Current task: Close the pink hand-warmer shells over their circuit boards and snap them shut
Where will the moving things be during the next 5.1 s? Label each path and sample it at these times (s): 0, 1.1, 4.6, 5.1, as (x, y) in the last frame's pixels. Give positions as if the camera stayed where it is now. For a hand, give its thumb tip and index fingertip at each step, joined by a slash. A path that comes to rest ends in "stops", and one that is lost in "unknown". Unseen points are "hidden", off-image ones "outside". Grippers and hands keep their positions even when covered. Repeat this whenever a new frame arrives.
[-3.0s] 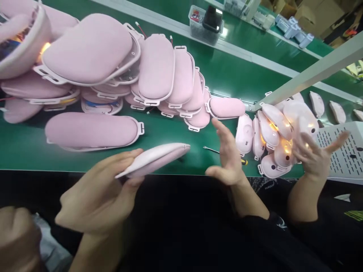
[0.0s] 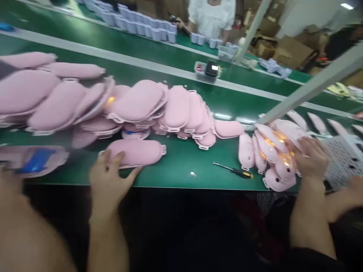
pink hand-warmer shell: (134, 153) (135, 188) (100, 211) (165, 218)
left hand: (138, 164)/(125, 151) (146, 196)/(116, 182) unknown

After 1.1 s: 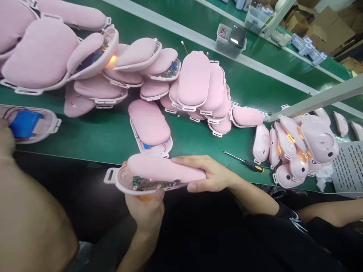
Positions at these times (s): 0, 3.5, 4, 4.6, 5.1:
pink hand-warmer shell: (159, 175) (118, 197) (202, 223) (241, 186) (262, 193)
right hand: (180, 189)/(165, 158) (166, 204)/(150, 172) (196, 210)/(183, 174) (242, 188)/(246, 158) (225, 188)/(212, 168)

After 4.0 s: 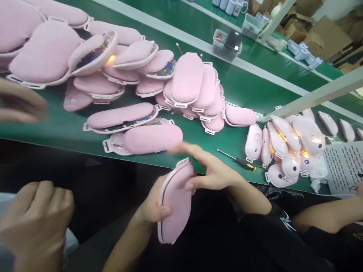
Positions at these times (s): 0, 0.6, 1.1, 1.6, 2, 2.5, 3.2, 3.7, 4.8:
pink hand-warmer shell: (176, 201) (208, 171) (216, 176) (254, 187) (242, 175) (198, 178) (215, 162) (229, 161) (221, 151)
right hand: (180, 197)/(171, 165) (228, 180)/(235, 153) (212, 180)/(202, 162) (247, 189)/(240, 175) (242, 184)/(237, 164) (199, 175)/(195, 168) (209, 166)/(208, 155) (240, 165)/(237, 137) (243, 161)/(243, 150)

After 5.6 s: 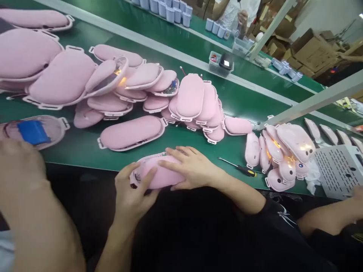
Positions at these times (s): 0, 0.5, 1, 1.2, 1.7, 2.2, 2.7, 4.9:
pink hand-warmer shell: (159, 172) (172, 173) (167, 172) (168, 167) (139, 75) (144, 77) stops
pink hand-warmer shell: (133, 133) (133, 133) (133, 133) (133, 133) (146, 142) (163, 180) (178, 184) (217, 173)
left hand: (157, 178)/(153, 168) (178, 188)/(150, 160) (161, 187)/(154, 154) (154, 190)/(154, 150) (146, 152)/(136, 136) (167, 201)/(140, 167) (178, 202)/(170, 172) (205, 178)/(205, 181)
right hand: (172, 187)/(159, 160) (178, 198)/(170, 158) (189, 184)/(176, 152) (175, 184)/(166, 151) (146, 97)/(125, 60) (168, 214)/(153, 176) (193, 185)/(175, 166) (215, 181)/(215, 165)

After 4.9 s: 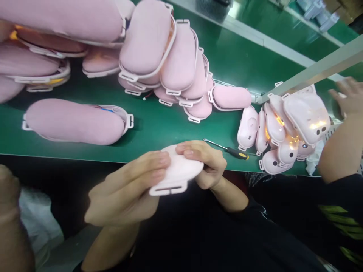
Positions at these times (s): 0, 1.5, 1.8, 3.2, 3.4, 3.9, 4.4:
pink hand-warmer shell: (177, 168) (154, 170) (161, 155) (301, 113) stops
pink hand-warmer shell: (77, 122) (77, 122) (77, 122) (119, 142) (113, 139) (101, 185) (118, 181)
left hand: (167, 171)/(161, 177) (142, 179)/(140, 173) (152, 162)/(149, 156) (127, 161)/(102, 146) (120, 163)/(57, 147) (109, 210)/(129, 153) (137, 202)/(135, 154)
right hand: (180, 176)/(175, 156) (149, 175)/(141, 169) (168, 163)/(164, 150) (142, 158)/(119, 124) (143, 154)/(128, 119) (157, 193)/(148, 156) (165, 200)/(154, 166)

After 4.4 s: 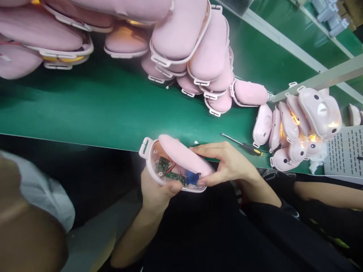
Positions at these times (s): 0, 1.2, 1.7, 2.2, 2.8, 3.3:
pink hand-warmer shell: (177, 165) (233, 147) (196, 151) (194, 149) (219, 137) (200, 125)
left hand: (180, 189)/(167, 142) (192, 161)/(182, 132) (189, 153)/(185, 150) (188, 152)/(187, 145) (194, 146)/(203, 133) (182, 138)/(196, 125)
right hand: (194, 189)/(181, 155) (258, 144)/(244, 127) (179, 155)/(176, 143) (186, 150)/(183, 138) (227, 153)/(226, 111) (192, 138)/(186, 130)

